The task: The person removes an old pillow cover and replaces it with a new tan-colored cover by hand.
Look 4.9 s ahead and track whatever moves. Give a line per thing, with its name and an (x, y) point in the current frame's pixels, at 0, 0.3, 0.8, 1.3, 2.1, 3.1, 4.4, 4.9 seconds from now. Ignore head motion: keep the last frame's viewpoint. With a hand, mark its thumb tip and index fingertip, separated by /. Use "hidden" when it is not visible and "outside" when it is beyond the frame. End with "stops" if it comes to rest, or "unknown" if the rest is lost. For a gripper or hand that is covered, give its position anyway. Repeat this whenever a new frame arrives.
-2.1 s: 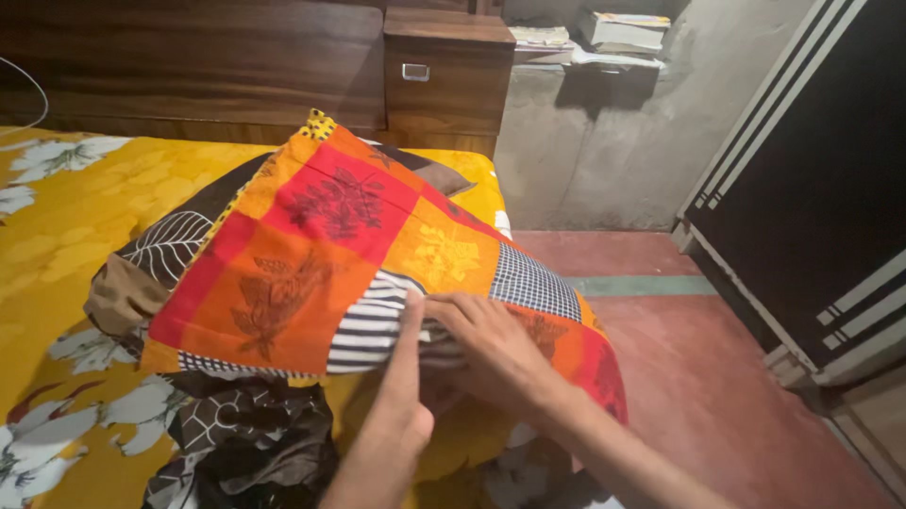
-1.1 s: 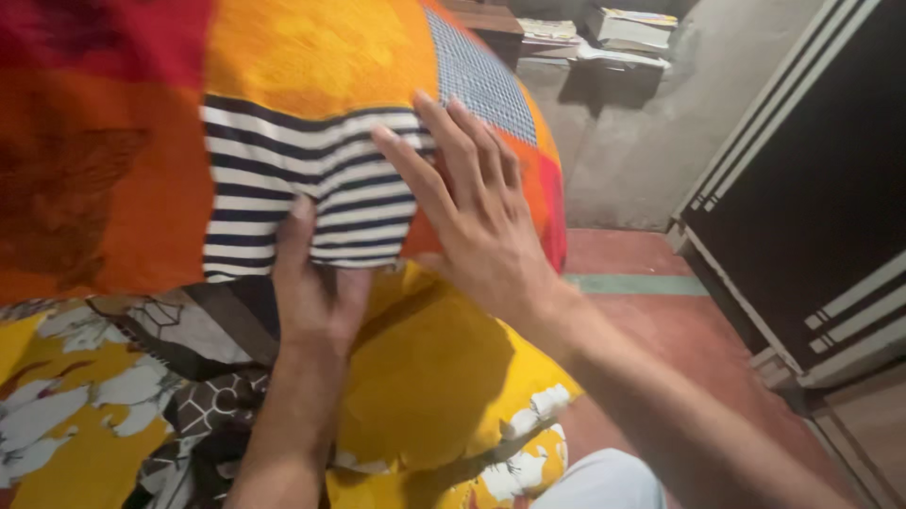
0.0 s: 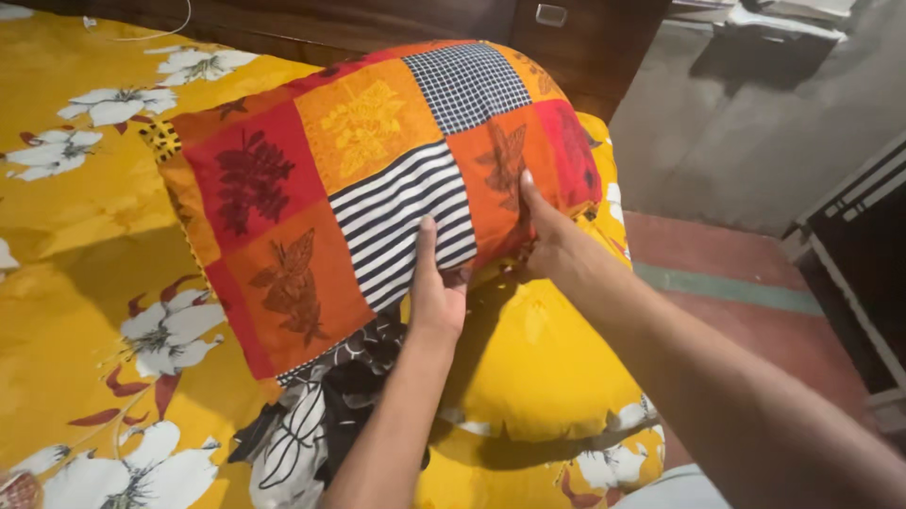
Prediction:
orange and red patchwork pillow: (368, 191) (359, 162) (197, 87) (241, 197) (249, 230) stops
grey and black patterned pillow cover: (329, 170) (329, 170) (329, 170) (329, 170) (448, 166) (417, 174) (446, 176) (542, 77)
tan-covered pillow: (325, 213) (325, 213) (325, 213) (325, 213) (325, 213) (325, 213) (336, 245) outside
left hand: (425, 223)/(436, 218) (385, 173)/(399, 166) (251, 137)/(267, 132) (250, 220)/(282, 233) (447, 177)/(447, 142) (521, 213)/(512, 219) (485, 206)/(491, 232) (660, 175)/(632, 186)
right hand: (526, 172)/(503, 209) (500, 127)/(489, 148) (387, 80)/(387, 93) (392, 230)/(393, 203) (489, 154)/(535, 145) (538, 206)/(515, 218) (502, 129)/(491, 147) outside

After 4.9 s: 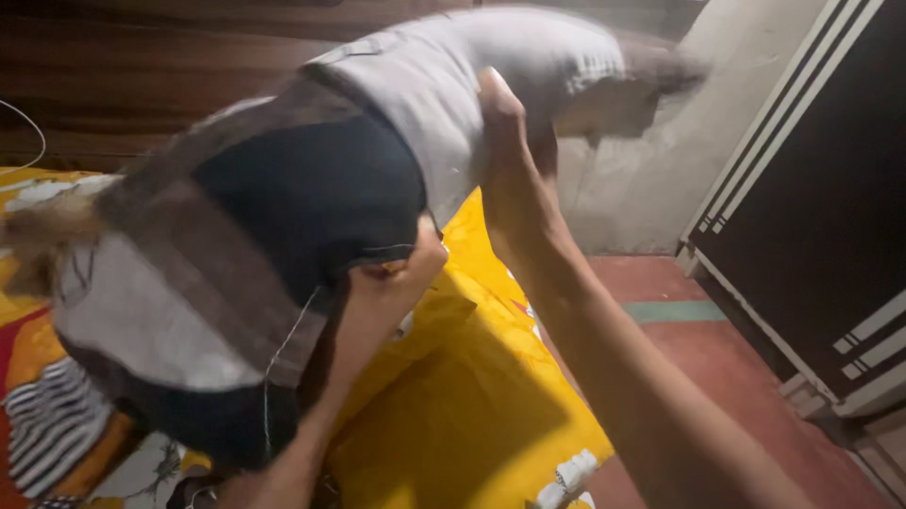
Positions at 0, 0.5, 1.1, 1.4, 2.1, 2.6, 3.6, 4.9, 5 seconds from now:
grey and black patterned pillow cover: (340, 198) (347, 295) (364, 286) (362, 288) (357, 295) (365, 316) (381, 317) (403, 323) (405, 319)
tan-covered pillow: (50, 233) (180, 260) (203, 251) (200, 261) (200, 286) (191, 311) (228, 314) (299, 325) (316, 355)
left hand: (477, 261)/(460, 272) (295, 404)/(314, 426) (285, 320)/(246, 278) (275, 326)/(184, 301) (265, 345)/(179, 345) (266, 407)/(197, 420) (248, 383)/(256, 403) (297, 332)/(292, 339) (254, 348)/(269, 352)
right hand: (499, 85)/(477, 74) (424, 339)/(436, 375) (381, 330)/(430, 260) (394, 362)/(392, 305) (391, 401)/(398, 330) (394, 427)/(426, 349) (346, 436)/(371, 330) (385, 407)/(391, 389) (402, 392)/(397, 385)

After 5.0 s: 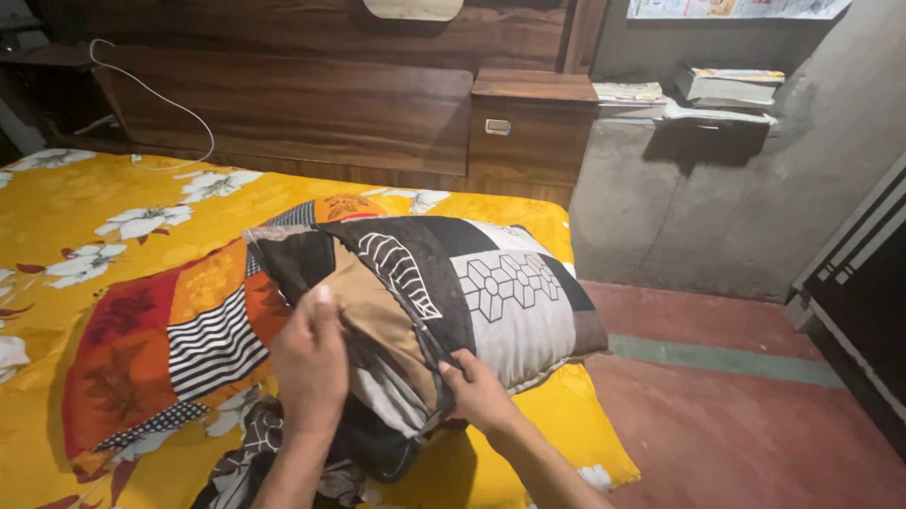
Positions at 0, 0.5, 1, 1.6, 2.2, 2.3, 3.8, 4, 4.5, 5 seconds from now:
grey and black patterned pillow cover: (450, 304) (439, 304) (448, 309) (447, 306) (438, 302) (442, 306) (453, 306) (458, 316) (460, 329) (464, 323)
tan-covered pillow: (375, 318) (385, 296) (364, 314) (364, 295) (356, 311) (358, 310) (359, 316) (368, 327) (367, 330) (368, 310)
left hand: (328, 295)/(340, 305) (430, 375)/(407, 342) (341, 367)/(310, 381) (310, 368)/(318, 369) (285, 321)/(290, 320) (294, 323)/(296, 326) (300, 309)/(293, 320) (332, 308)/(321, 300) (307, 296)/(279, 291) (290, 264)/(303, 269)
right hand: (441, 366)/(440, 361) (427, 375)/(438, 364) (415, 407)/(434, 389) (386, 439)/(426, 423) (410, 432)/(422, 412) (407, 432)/(420, 409) (385, 401)/(398, 339) (347, 408)/(394, 341) (377, 376)/(391, 337) (387, 366)/(398, 359)

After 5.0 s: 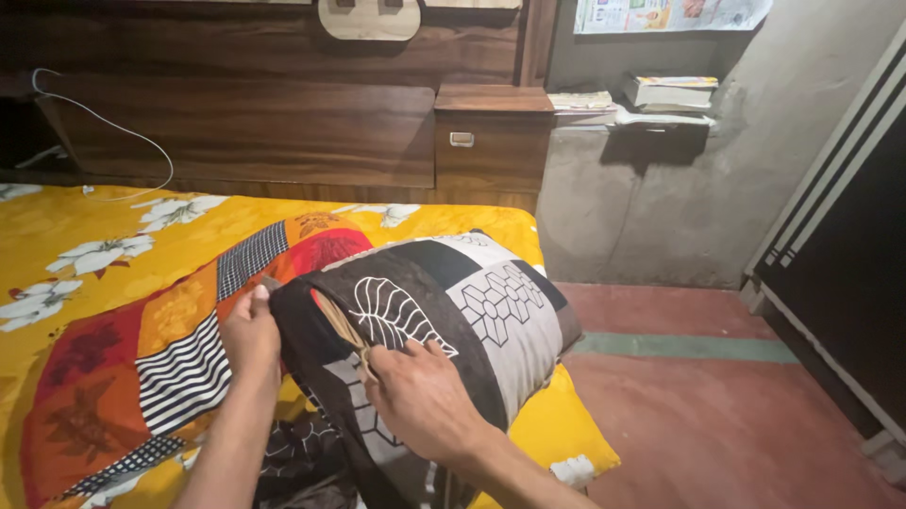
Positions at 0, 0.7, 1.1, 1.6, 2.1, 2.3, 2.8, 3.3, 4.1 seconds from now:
tan-covered pillow: (344, 328) (378, 378) (372, 373) (360, 385) (352, 390) (356, 383) (351, 354) (367, 390) (359, 389)
left hand: (258, 287)/(272, 291) (242, 289)/(232, 298) (300, 346)/(251, 325) (292, 379)/(267, 352) (313, 444)/(321, 435) (346, 445)/(361, 439) (337, 394)/(339, 376) (344, 439)/(360, 430) (356, 458)/(362, 448)
right hand: (369, 383)/(380, 374) (415, 325)/(417, 325) (433, 337)/(421, 306) (420, 374)/(423, 341) (413, 434)/(443, 366) (431, 419)/(443, 365) (403, 404)/(437, 341) (435, 422)/(439, 376) (426, 395)/(425, 374)

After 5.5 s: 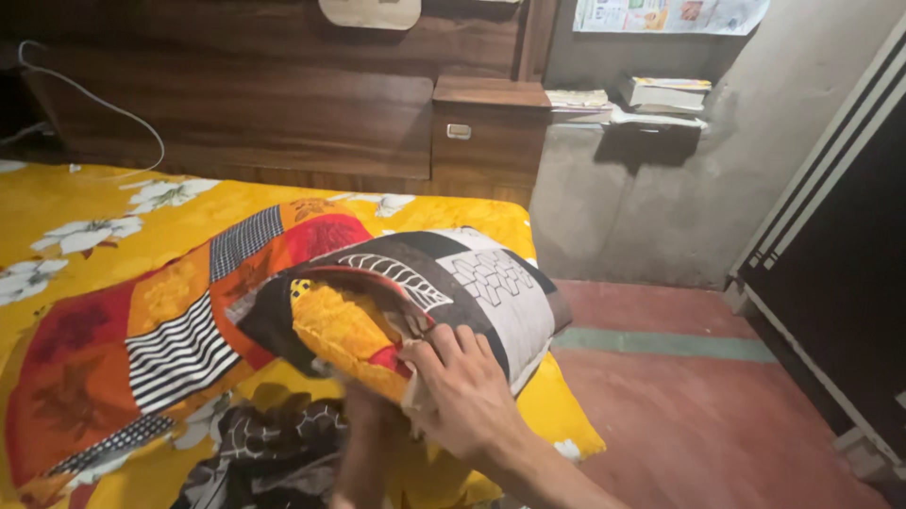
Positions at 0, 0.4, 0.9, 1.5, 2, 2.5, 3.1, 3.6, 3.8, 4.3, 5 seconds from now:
grey and black patterned pillow cover: (439, 304) (437, 308) (442, 318) (446, 310) (444, 315) (450, 314) (450, 303) (456, 308) (461, 305) (466, 296) (468, 305)
tan-covered pillow: (347, 339) (328, 348) (320, 330) (321, 341) (346, 363) (360, 407) (363, 385) (377, 405) (390, 409) (397, 387) (367, 390)
left hand: (370, 356)/(379, 338) (236, 321)/(200, 305) (266, 291)/(265, 301) (278, 302)/(294, 302) (286, 278)/(299, 281) (339, 293)/(307, 300) (284, 309)/(273, 314) (343, 300)/(298, 302) (340, 284)/(317, 296) (356, 310)/(339, 312) (315, 338)/(286, 352)
right hand: (418, 406)/(407, 351) (368, 420)/(351, 347) (299, 416)/(311, 320) (334, 378)/(337, 336) (304, 467)/(280, 432) (361, 375)/(359, 366) (417, 312)/(421, 310) (359, 325)/(374, 284) (354, 291)/(355, 257) (408, 258)/(408, 235) (417, 331)/(418, 309)

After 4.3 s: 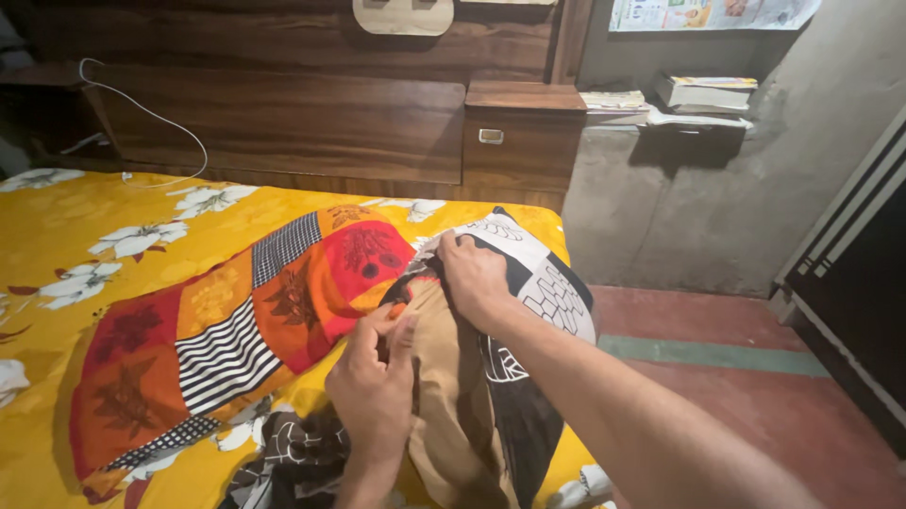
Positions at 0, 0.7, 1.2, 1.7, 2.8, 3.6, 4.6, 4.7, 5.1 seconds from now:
grey and black patterned pillow cover: (510, 304) (513, 314) (514, 318) (508, 313) (516, 313) (535, 301) (531, 299) (530, 304) (511, 299)
tan-covered pillow: (446, 396) (412, 397) (416, 403) (399, 398) (415, 357) (409, 307) (417, 301) (411, 311) (396, 373)
left hand: (406, 317)/(389, 318) (364, 342)/(336, 356) (348, 310)/(384, 315) (299, 329)/(311, 321) (392, 341)/(385, 356) (472, 341)/(417, 340) (437, 314)/(407, 292) (426, 324)/(395, 308) (354, 282)/(247, 289)
right hand: (452, 264)/(453, 241) (461, 338)/(462, 316) (468, 340)/(463, 315) (467, 340)/(464, 315) (512, 418)/(513, 378) (519, 379)/(528, 348) (558, 357)/(546, 360) (552, 365)/(548, 374) (492, 336)/(508, 299)

